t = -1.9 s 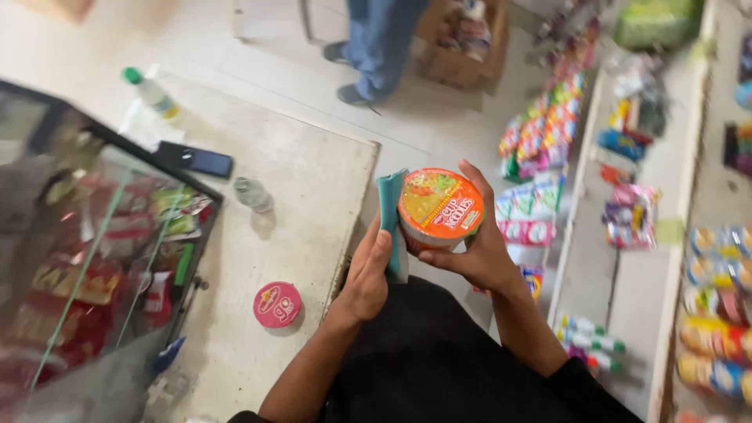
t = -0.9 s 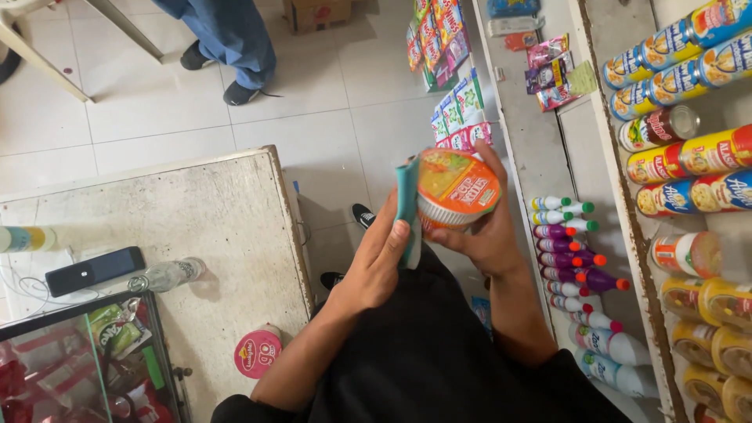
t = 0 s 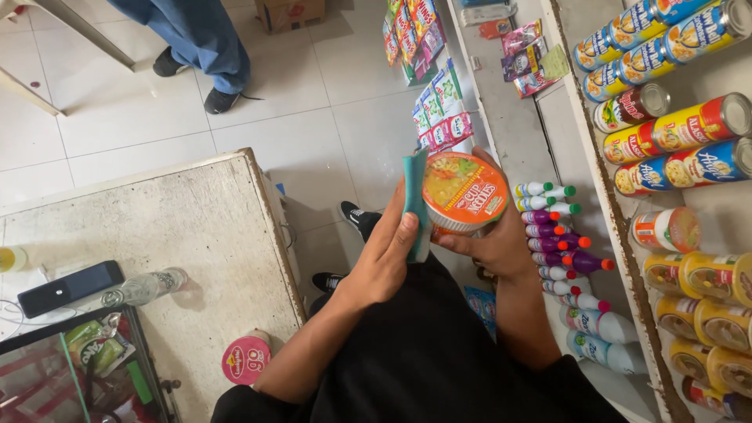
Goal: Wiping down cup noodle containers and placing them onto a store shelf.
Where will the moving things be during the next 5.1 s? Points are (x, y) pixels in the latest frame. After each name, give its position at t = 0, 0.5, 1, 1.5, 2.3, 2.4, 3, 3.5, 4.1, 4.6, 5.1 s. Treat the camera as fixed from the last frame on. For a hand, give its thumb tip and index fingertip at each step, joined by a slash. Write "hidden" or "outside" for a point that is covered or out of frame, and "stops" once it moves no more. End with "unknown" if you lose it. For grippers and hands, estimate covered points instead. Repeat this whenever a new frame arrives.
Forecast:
orange cup noodle container: (464, 193) (456, 193) (454, 197) (451, 190) (426, 200) (414, 203) (179, 311) outside outside outside outside
teal, grey and blue striped cloth: (415, 200) (402, 192) (397, 200) (394, 198) (368, 215) (357, 223) (144, 386) outside outside outside outside
left hand: (416, 216)/(420, 162) (430, 216)/(444, 193) (406, 214)/(423, 227) (411, 219)/(432, 204) (390, 232)/(407, 222) (379, 240)/(394, 232) (173, 393)/(160, 349) outside outside outside outside
right hand: (436, 248)/(480, 150) (436, 251)/(473, 148) (435, 256)/(467, 151) (432, 247)/(463, 150) (410, 262)/(423, 160) (403, 267)/(416, 161) (228, 358)/(140, 267) outside outside outside outside

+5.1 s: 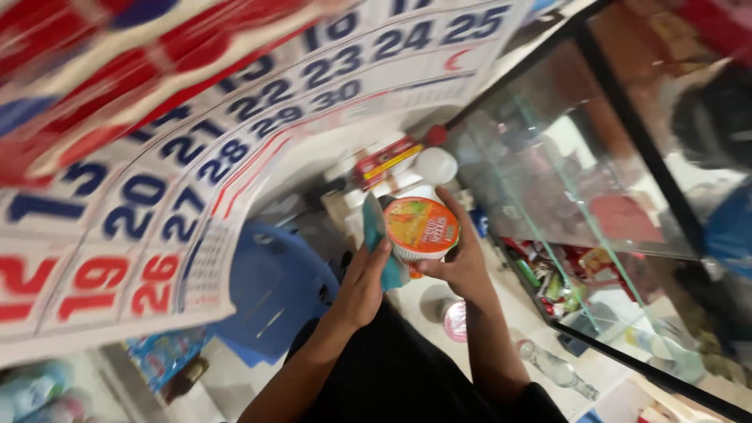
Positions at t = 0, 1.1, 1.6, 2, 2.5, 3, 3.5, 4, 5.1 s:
orange cup noodle container: (421, 230) (411, 226) (344, 233) (327, 241) (337, 229) (324, 221) (317, 213) (338, 180) (331, 190)
teal, grey and blue striped cloth: (377, 233) (371, 210) (285, 237) (264, 235) (232, 210) (261, 216) (253, 217) (266, 207) (298, 202)
left hand: (390, 240)/(406, 237) (375, 223)/(391, 219) (289, 250)/(309, 220) (269, 251)/(288, 219) (224, 219)/(252, 198) (264, 223)/(287, 209) (246, 224)/(278, 214) (257, 230)/(266, 202) (330, 241)/(325, 193)
right hand: (423, 271)/(451, 189) (393, 270)/(421, 202) (328, 285)/(354, 207) (321, 295)/(342, 209) (334, 280)/(354, 194) (322, 275)/(334, 185) (314, 267)/(324, 175) (319, 233)/(347, 152) (303, 240)/(324, 165)

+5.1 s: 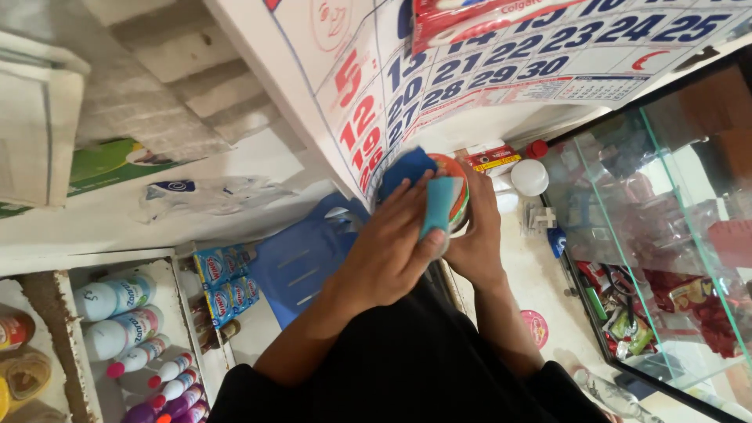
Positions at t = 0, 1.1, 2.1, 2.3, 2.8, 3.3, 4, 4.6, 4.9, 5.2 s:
orange cup noodle container: (452, 188) (466, 213) (459, 237) (457, 242) (463, 235) (480, 229) (476, 231) (479, 246) (468, 238) (473, 228)
teal, grey and blue striped cloth: (425, 190) (444, 199) (433, 206) (444, 211) (452, 210) (469, 206) (465, 208) (466, 210) (458, 207) (452, 203)
left hand: (447, 236)/(453, 189) (449, 223)/(455, 185) (453, 239)/(433, 176) (461, 241)/(451, 194) (449, 221)/(457, 188) (461, 216)/(474, 193) (460, 221)/(471, 192) (477, 250)/(492, 216) (459, 232)/(471, 197) (448, 217)/(459, 191)
right hand: (408, 228)/(454, 162) (413, 238)/(460, 173) (406, 241)/(438, 193) (417, 231)/(443, 189) (421, 252)/(471, 200) (432, 250)/(492, 197) (431, 258)/(489, 200) (432, 255)/(474, 203) (422, 258)/(471, 202) (433, 256)/(491, 195)

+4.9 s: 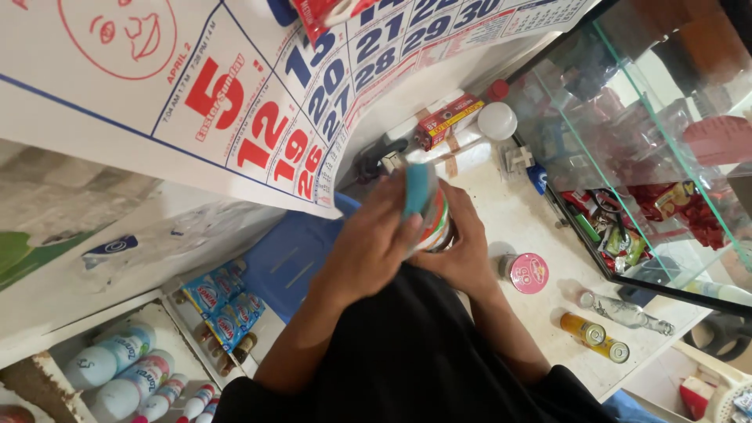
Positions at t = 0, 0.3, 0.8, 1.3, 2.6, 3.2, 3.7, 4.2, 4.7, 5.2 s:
orange cup noodle container: (437, 220) (440, 207) (430, 207) (422, 194) (432, 180) (417, 190) (377, 201) (300, 231) (292, 245) (340, 211)
teal, grey and blue striped cloth: (417, 194) (411, 190) (389, 182) (371, 189) (376, 183) (364, 183) (321, 185) (252, 220) (242, 262) (294, 258)
left hand: (424, 221)/(428, 180) (409, 207)/(416, 174) (380, 201)/(400, 181) (381, 208)/(394, 188) (376, 203)/(402, 210) (362, 204)/(388, 189) (322, 229)/(338, 203) (279, 266)/(274, 234) (288, 298)/(280, 266) (315, 280)/(328, 244)
right hand: (396, 251)/(431, 181) (406, 247)/(450, 168) (414, 255)/(450, 172) (400, 248)/(446, 166) (401, 230)/(454, 156) (389, 254)/(445, 160) (373, 271)/(408, 171) (308, 295)/(315, 188) (316, 308)/(296, 201) (374, 248)/(374, 176)

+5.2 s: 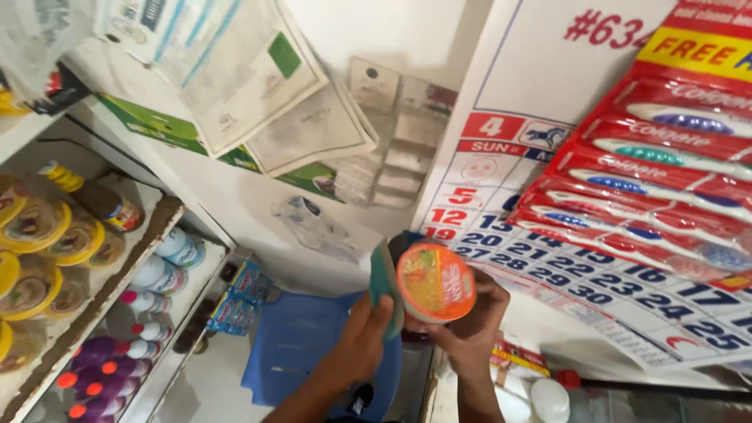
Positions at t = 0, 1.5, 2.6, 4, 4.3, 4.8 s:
orange cup noodle container: (435, 284) (462, 344) (411, 313) outside outside outside
teal, grey and blue striped cloth: (387, 277) (447, 288) (358, 297) outside outside outside
left hand: (386, 301)/(408, 293) (435, 301)/(467, 313) (365, 339)/(388, 334) outside outside outside
right hand: (430, 327)/(475, 288) (419, 368)/(491, 329) (380, 367)/(454, 287) outside outside outside

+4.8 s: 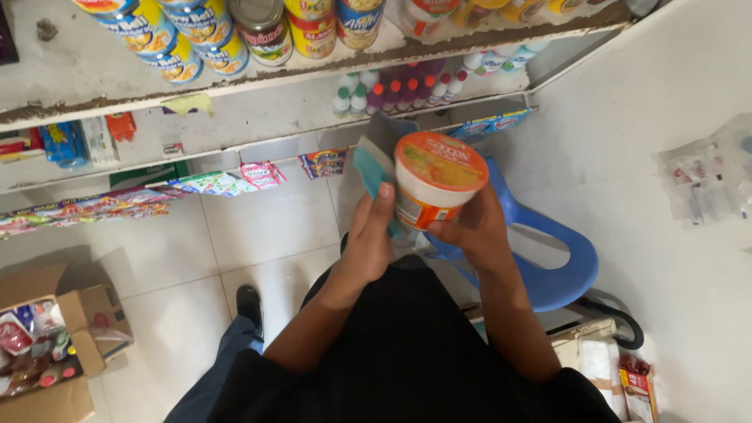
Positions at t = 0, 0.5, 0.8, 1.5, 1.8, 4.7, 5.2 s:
orange cup noodle container: (438, 177) (452, 162) (459, 133) (460, 143) (469, 139) hidden hidden
teal, grey and blue striped cloth: (378, 168) (392, 171) (404, 158) (428, 146) (423, 154) hidden hidden
left hand: (384, 188)/(416, 187) (392, 188)/(418, 180) (415, 181)/(433, 171) (421, 150)/(442, 162) (424, 156)/(445, 169) unknown
right hand: (421, 234)/(452, 164) (436, 208)/(475, 124) (428, 190)/(496, 103) (484, 159)/(473, 124) (482, 165)/(473, 122) unknown

